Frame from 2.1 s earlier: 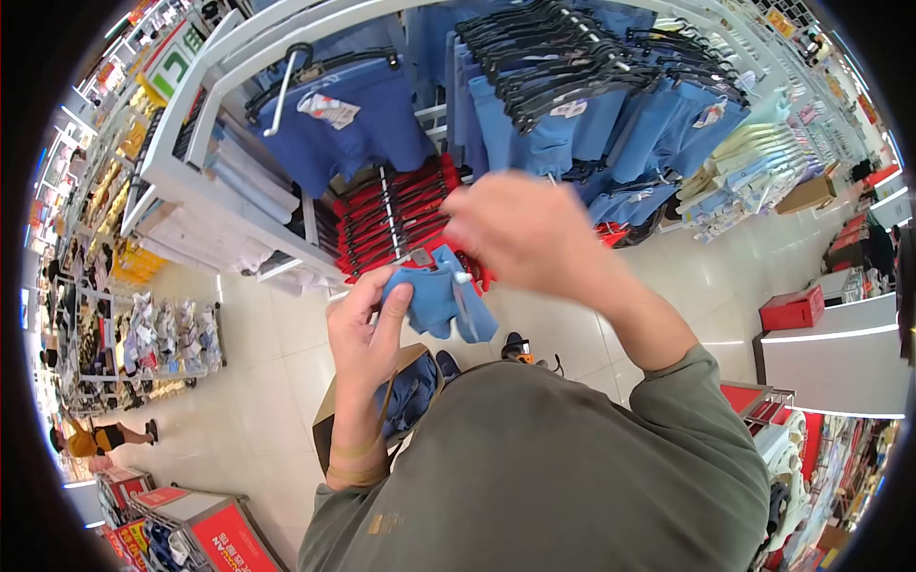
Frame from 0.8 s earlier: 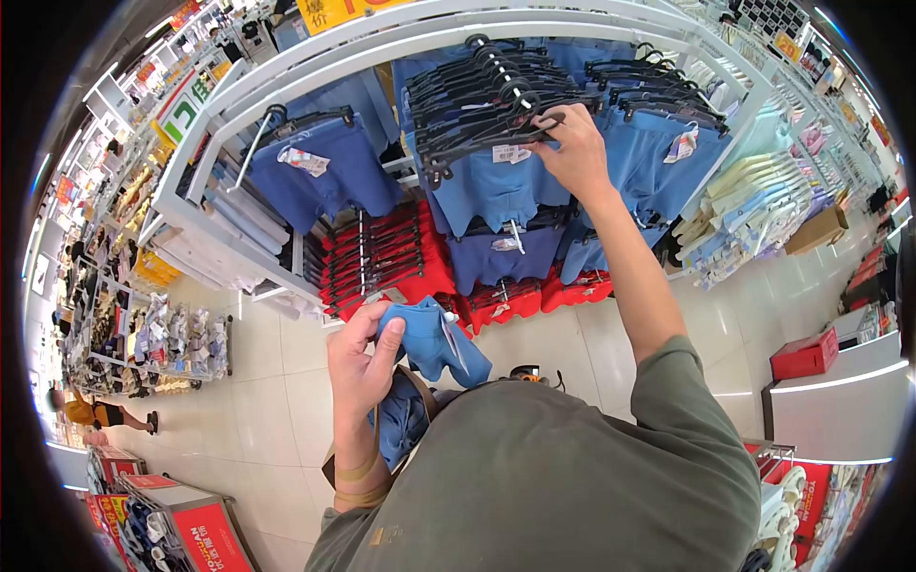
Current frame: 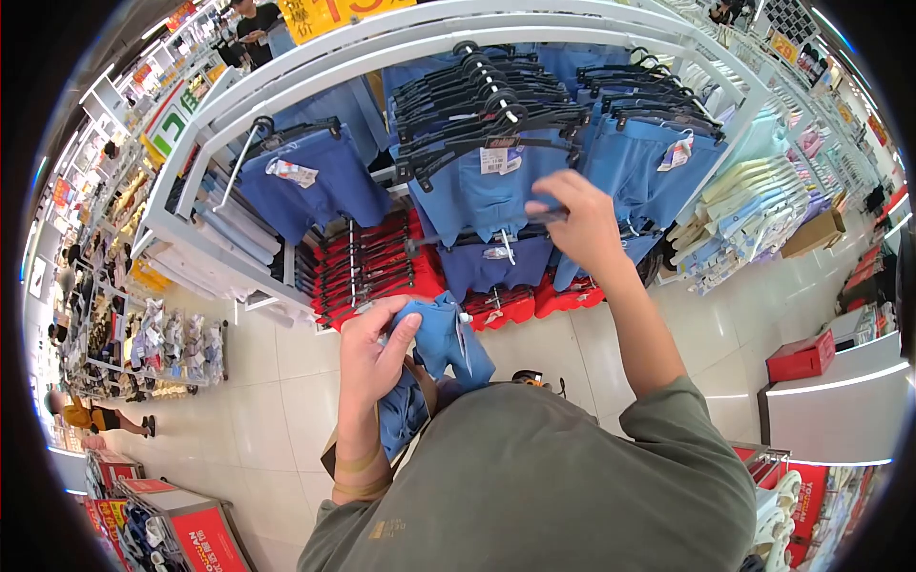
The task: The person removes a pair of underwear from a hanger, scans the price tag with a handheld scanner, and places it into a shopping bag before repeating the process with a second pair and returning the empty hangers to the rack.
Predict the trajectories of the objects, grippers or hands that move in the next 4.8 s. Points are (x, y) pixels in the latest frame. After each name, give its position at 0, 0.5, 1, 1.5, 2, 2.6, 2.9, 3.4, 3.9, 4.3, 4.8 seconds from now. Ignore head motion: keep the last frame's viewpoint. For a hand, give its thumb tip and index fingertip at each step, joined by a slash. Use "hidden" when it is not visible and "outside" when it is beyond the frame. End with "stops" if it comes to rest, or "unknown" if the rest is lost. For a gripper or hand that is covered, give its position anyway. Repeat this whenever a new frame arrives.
blue boxer briefs: (445, 339) (419, 324) (315, 324) (281, 352) (291, 352) (308, 363) (296, 361) (304, 359) (295, 344) (241, 351) (274, 366)
black clip hanger: (484, 232) (451, 274) (328, 303) (318, 347) (297, 319) (307, 330) (337, 352) (317, 318) (300, 302) (318, 311) (310, 318)
brown paper shopping bag: (392, 418) (349, 404) (276, 409) (252, 407) (265, 407) (277, 414) (274, 417) (290, 427) (291, 432) (273, 425) (268, 427)
left hand: (419, 318)/(416, 309) (386, 302)/(390, 286) (305, 305)/(307, 295) (267, 333)/(269, 321) (276, 335)/(277, 326) (289, 346)/(291, 337) (277, 353)/(273, 336) (218, 336)/(225, 330) (221, 328)/(232, 324) (205, 335)/(217, 332) (205, 334)/(216, 335)
right hand: (545, 209)/(537, 186) (480, 303)/(499, 317) (333, 302)/(329, 265) (264, 316)/(275, 311) (288, 318)/(294, 315) (294, 329)/(302, 326) (347, 285)/(338, 278) (357, 355)/(370, 343) (363, 345)/(365, 321) (342, 342)/(333, 297) (306, 367)/(296, 339)

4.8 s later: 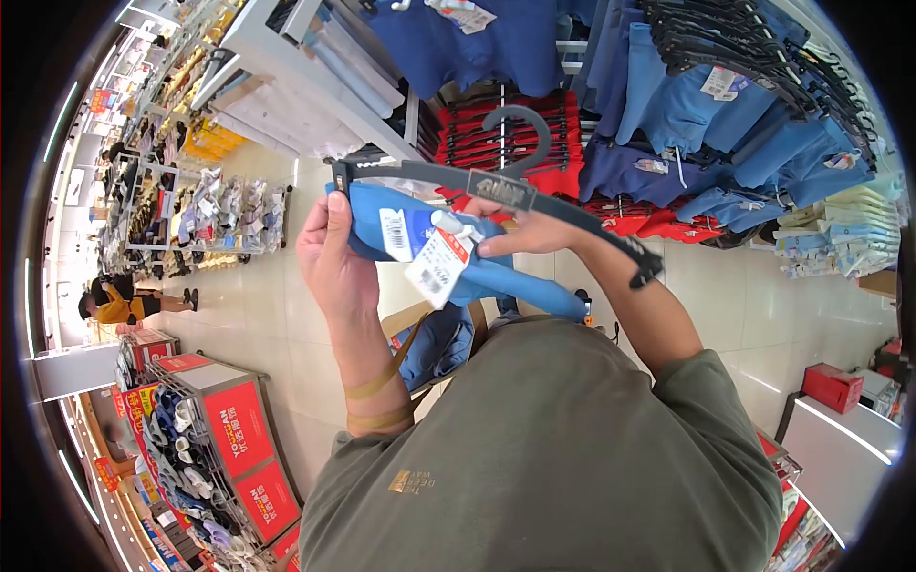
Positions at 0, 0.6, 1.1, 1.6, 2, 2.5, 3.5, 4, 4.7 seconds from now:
blue boxer briefs: (437, 250) (477, 219) (492, 215) (547, 231) (556, 272) (560, 258) (545, 271) stops
black clip hanger: (501, 190) (501, 159) (495, 146) (521, 163) (510, 210) (498, 244) (514, 227) (521, 229) (536, 220)
brown paper shopping bag: (426, 343) (439, 330) (444, 333) (434, 331) (431, 311) (437, 320) (440, 331) stops
left hand: (327, 198)/(347, 199) (348, 182)/(370, 177) (347, 185)/(367, 178) (523, 205)/(498, 142) (545, 258)/(529, 191) (507, 244)/(526, 229) (511, 232)/(520, 212) (525, 230)/(524, 218) (542, 222)/(532, 209)
right hand: (477, 255)/(456, 214) (568, 263)/(554, 197) (616, 179)/(603, 197) (500, 173)/(518, 186) (519, 251)/(534, 229) (542, 244)/(541, 207) (552, 250)/(547, 228) (555, 250)/(550, 228) (555, 240)/(551, 210)

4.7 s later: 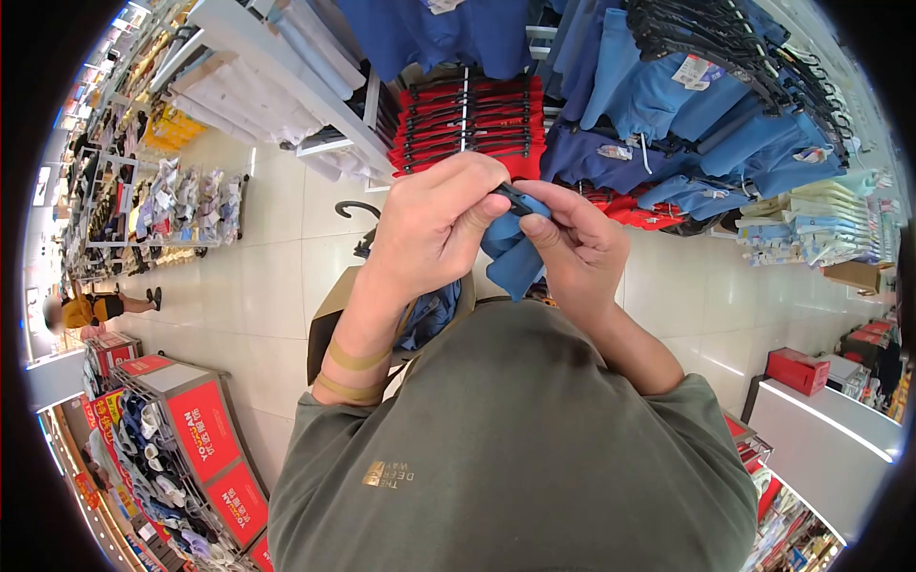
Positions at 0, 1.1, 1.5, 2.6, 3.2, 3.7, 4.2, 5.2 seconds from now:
blue boxer briefs: (512, 250) (426, 23) (435, 23) (386, 19) (393, 27) (396, 187) (446, 322) (391, 371)
black clip hanger: (504, 196) outside outside outside outside (328, 75) (428, 286) (344, 350)
brown paper shopping bag: (401, 320) (291, 354) (277, 337) (277, 327) (278, 347) (305, 370) (435, 451) (397, 495)
left hand: (510, 198)/(499, 185) (263, 233)/(264, 222) (254, 224)/(257, 216) (281, 231)/(282, 223) (275, 244)/(276, 234) (316, 237)/(274, 156) (356, 341)/(405, 284) (318, 423)/(333, 372)
right hand: (522, 218)/(518, 186) outside outside outside outside (439, 47)/(436, 21) (526, 271)/(550, 251) (535, 354)/(553, 335)

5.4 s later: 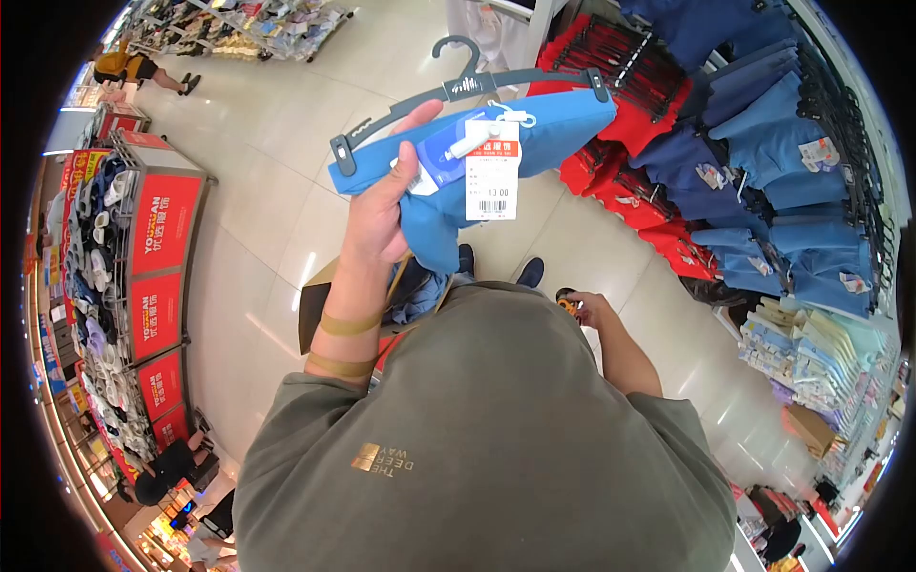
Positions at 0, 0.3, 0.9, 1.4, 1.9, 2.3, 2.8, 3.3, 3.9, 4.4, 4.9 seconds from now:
blue boxer briefs: (465, 157) (414, 168) (375, 154) (357, 147) (356, 142) (382, 158) (419, 217) (437, 208) (686, 32) outside outside
black clip hanger: (468, 86) (405, 97) (344, 95) (315, 91) (311, 90) (351, 100) (405, 159) (461, 150) outside outside outside
black handheld barcode scanner: (568, 300) (541, 290) (524, 180) (409, 232) (406, 231) (538, 230) hidden hidden hidden hidden hidden
brown paper shopping bag: (389, 300) (335, 303) (300, 284) (288, 283) (285, 284) (294, 290) (277, 292) (297, 274) (406, 164) (497, 87) (527, 49)
left hand: (405, 141)/(437, 110) (346, 156)/(380, 120) (306, 154)/(331, 118) (287, 152)/(309, 117) (284, 157)/(303, 121) (296, 175)/(321, 142) (327, 210)/(364, 191) (372, 191)/(395, 180) (441, 66)/(445, 31) (523, 50)/(548, 16) (549, 15)/(538, 21)
right hand: (566, 295)/(570, 301) (531, 280)/(534, 283) (493, 229)/(515, 202) (404, 295)/(396, 263) (395, 289)/(395, 262) (522, 247)/(543, 244) (604, 206)/(602, 209) (482, 162)/(488, 153) (753, 18)/(753, 22) outside outside

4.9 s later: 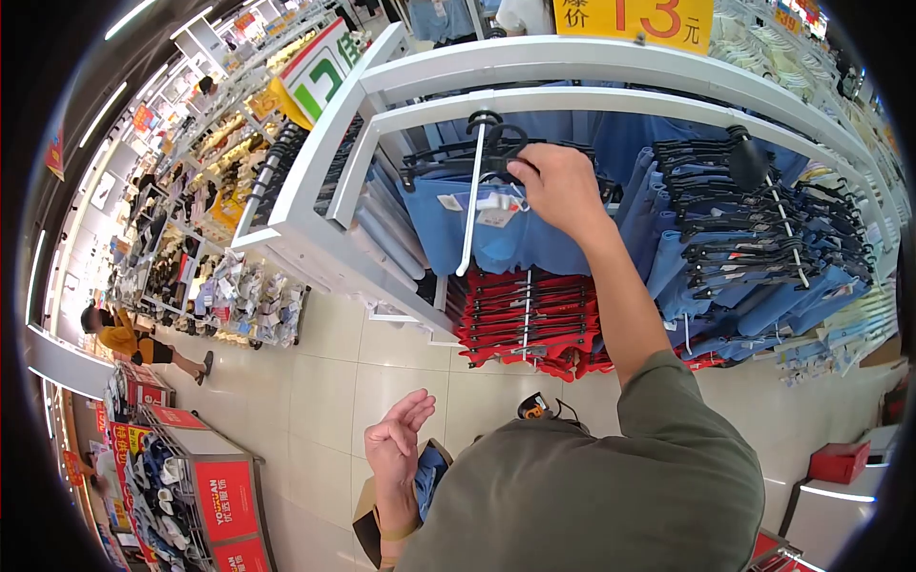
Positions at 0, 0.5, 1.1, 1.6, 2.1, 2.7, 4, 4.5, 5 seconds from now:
blue boxer briefs: (494, 225) (483, 227) (511, 233) stops
light blue boxer briefs: hidden hidden hidden hidden hidden hidden (445, 468) (385, 493) (460, 446)
brown paper shopping bag: (412, 489) (383, 473) (358, 468) (369, 467) (389, 509) (469, 531) (392, 477) (369, 479) (389, 512)
left hand: (414, 427)/(408, 450) (391, 407)/(384, 429) (372, 408)/(363, 429) (413, 420)/(397, 435) (467, 444)/(454, 467) (484, 457)/(474, 482) (399, 368)/(402, 368) (393, 379)/(405, 376) (408, 439)/(424, 405)
right hand: (510, 169)/(518, 169) (487, 165)/(492, 166) (510, 272)/(510, 261) (562, 424)/(565, 425) (510, 181)/(520, 165) (520, 158)/(525, 158) (459, 459)/(454, 455) (426, 510)/(427, 503) (512, 469)/(520, 463)

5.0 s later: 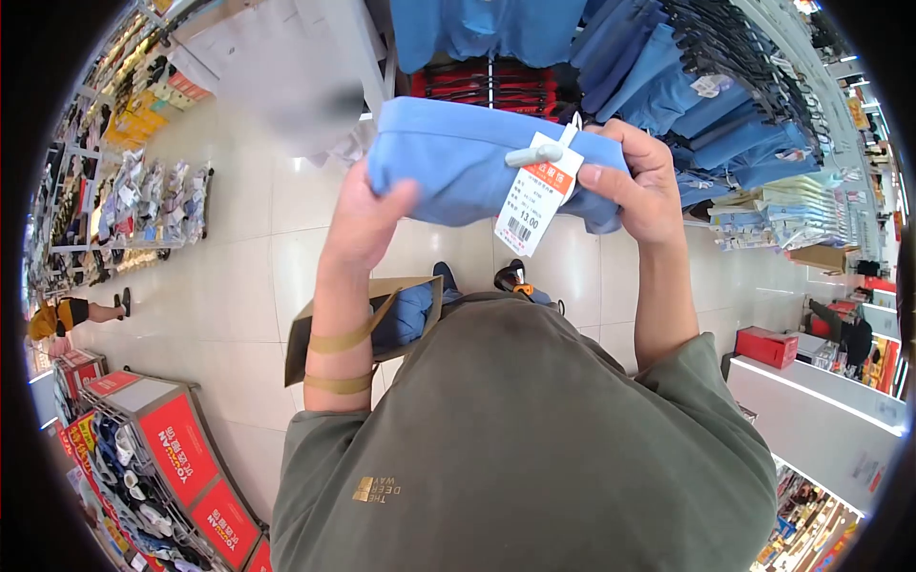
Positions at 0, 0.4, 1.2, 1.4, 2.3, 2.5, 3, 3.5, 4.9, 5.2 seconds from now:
light blue boxer briefs: (494, 164) (608, 233) (723, 289) (719, 293) (673, 243) (665, 231) (671, 210) (675, 215) (657, 243) (669, 246)
black clip hanger: hidden hidden hidden hidden hidden hidden hidden hidden (778, 105) (756, 187)
brown paper shopping bag: (379, 323) (527, 351) (678, 368) (671, 368) (619, 334) (622, 325) (636, 295) (641, 288) (622, 335) (638, 326)
left hand: (409, 172)/(419, 140) (594, 200)/(584, 176) (723, 251)/(714, 242) (724, 264)/(709, 245) (670, 223)/(656, 212) (664, 223)/(648, 215) (660, 218)/(652, 208) (667, 220)/(661, 207) (646, 230)/(637, 219) (659, 230)/(649, 220)
right hand: (583, 177)/(589, 170) (661, 235)/(645, 176) (733, 270)/(721, 252) (731, 272)/(729, 244) (687, 235)/(679, 204) (683, 234)/(672, 208) (679, 225)/(682, 204) (681, 228)/(686, 202) (733, 76)/(738, 67) (745, 187)/(748, 178)

